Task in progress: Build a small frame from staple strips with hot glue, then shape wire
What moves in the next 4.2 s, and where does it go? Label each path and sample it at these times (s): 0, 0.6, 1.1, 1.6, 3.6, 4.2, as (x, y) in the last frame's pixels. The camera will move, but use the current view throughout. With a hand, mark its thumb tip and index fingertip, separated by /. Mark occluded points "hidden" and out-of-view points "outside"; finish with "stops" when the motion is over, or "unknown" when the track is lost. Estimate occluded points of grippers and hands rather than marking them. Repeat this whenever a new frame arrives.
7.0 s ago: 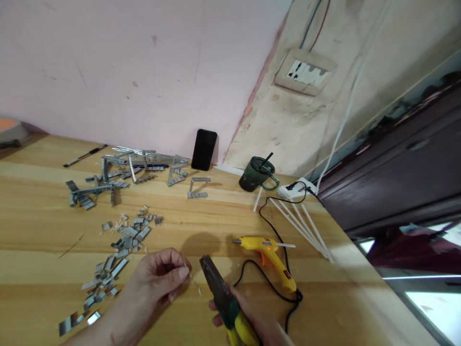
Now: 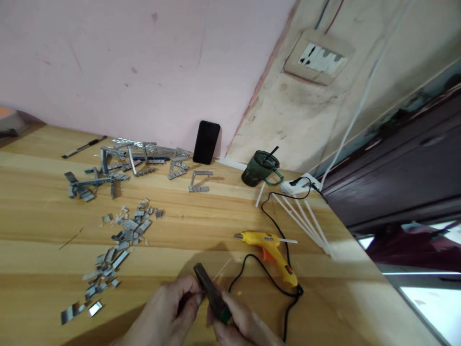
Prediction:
pliers with green and yellow handles: hidden (215, 304) (213, 292) (222, 305) (211, 292) (213, 292)
left hand: (201, 294)/(198, 314) (207, 293)/(196, 310) (199, 284)/(195, 302) (212, 297)/(199, 314) (206, 286)/(198, 307) (207, 288)/(202, 312)

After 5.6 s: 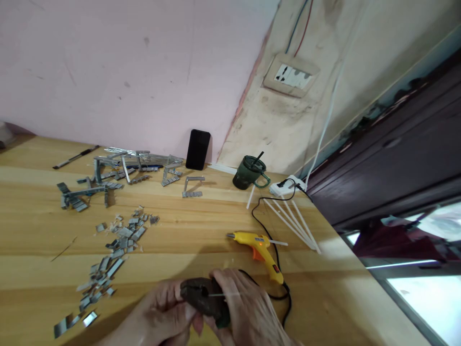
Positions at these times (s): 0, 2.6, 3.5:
pliers with green and yellow handles: (214, 305) hidden (205, 311)
thin wire piece: (218, 295) (164, 271) (172, 287)

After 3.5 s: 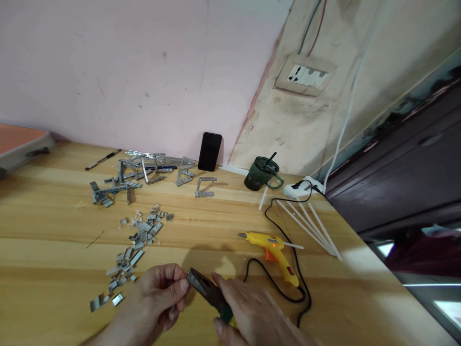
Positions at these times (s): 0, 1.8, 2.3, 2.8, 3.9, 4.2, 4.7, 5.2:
thin wire piece: (189, 277) (194, 283) (198, 284) (197, 289) (193, 279) (193, 280) (194, 282) (195, 284)
left hand: (196, 277)/(184, 290) (197, 294)/(195, 305) (200, 294)/(197, 307) (201, 290)/(191, 312) (194, 277)/(190, 297) (193, 279)/(184, 304) (196, 288)/(185, 307) (196, 283)/(189, 305)
right hand: (223, 327)/(210, 275) (225, 326)/(209, 303) (223, 328)/(203, 288) (215, 332)/(207, 307) (220, 326)/(205, 291) (220, 328)/(205, 292) (218, 322)/(205, 286) (219, 328)/(203, 298)

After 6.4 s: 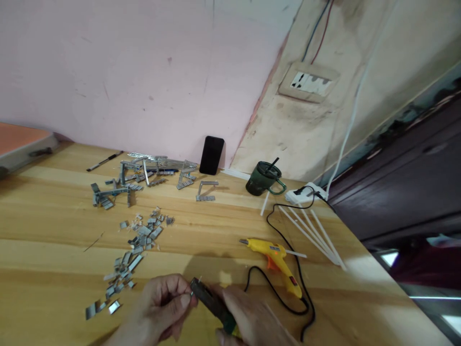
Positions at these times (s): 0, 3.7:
pliers with green and yellow handles: (222, 312) outside
thin wire piece: (196, 287) (189, 257)
left hand: (197, 288)/(191, 310) (200, 295)/(200, 291)
right hand: (219, 338)/(204, 294) outside

